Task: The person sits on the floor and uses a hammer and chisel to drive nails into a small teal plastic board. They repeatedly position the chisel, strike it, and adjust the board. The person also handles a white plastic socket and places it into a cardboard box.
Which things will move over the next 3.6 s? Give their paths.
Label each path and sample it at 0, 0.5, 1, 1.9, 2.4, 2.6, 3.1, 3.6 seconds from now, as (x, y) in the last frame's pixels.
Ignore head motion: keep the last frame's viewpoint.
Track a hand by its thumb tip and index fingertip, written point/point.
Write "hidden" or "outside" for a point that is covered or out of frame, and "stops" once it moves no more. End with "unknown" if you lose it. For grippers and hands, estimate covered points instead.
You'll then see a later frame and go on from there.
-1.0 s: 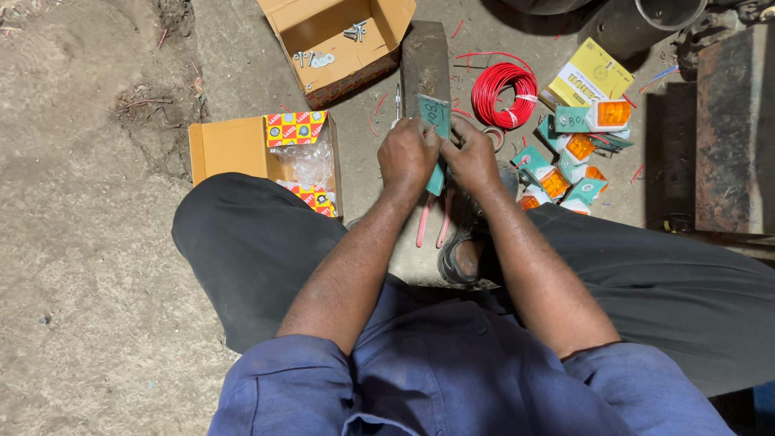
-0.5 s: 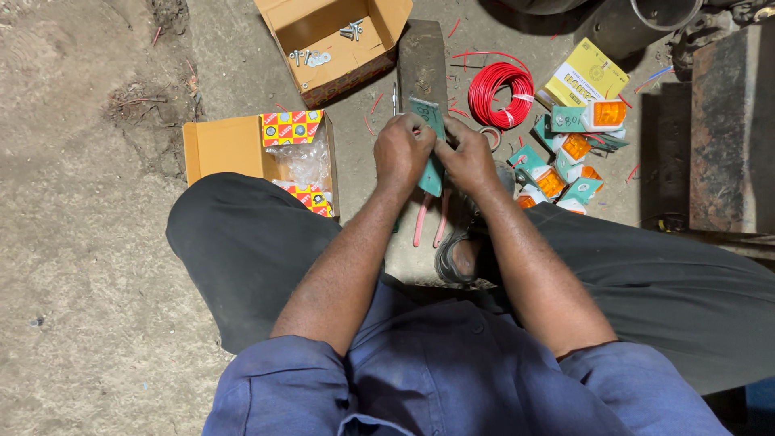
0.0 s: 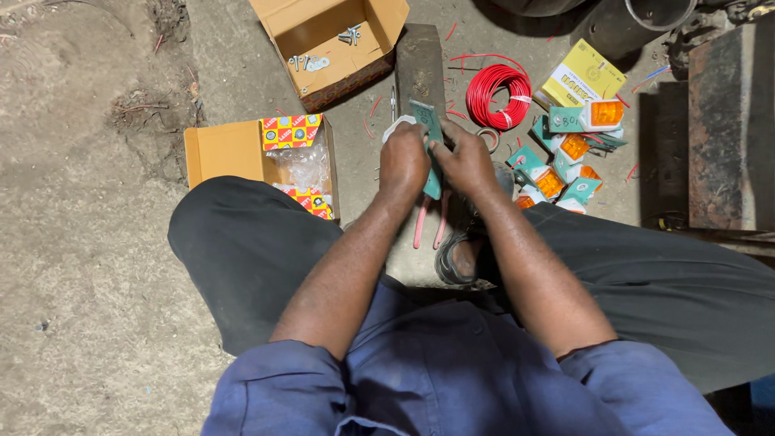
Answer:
teal board with white socket: (429, 147) (427, 142) (441, 138) (437, 147) (393, 125) (396, 134) (389, 133) (407, 124)
pink-handled pliers: (432, 210) (432, 210) (432, 210) (432, 210) (432, 210) (432, 182) (444, 175) (449, 143)
left hand: (423, 139)/(424, 132) (422, 136)/(409, 111) (433, 142)/(436, 122) (441, 123)/(445, 114) (403, 106)/(394, 104) (397, 117)/(390, 115) (390, 112)/(385, 112) (406, 97)/(400, 95)
right hand: (430, 142)/(435, 118) (432, 148)/(429, 117) (455, 127)/(457, 119) (441, 108)/(448, 96) (430, 180)/(458, 167) (418, 201)/(454, 168) (446, 186)/(437, 176) (447, 165)/(432, 136)

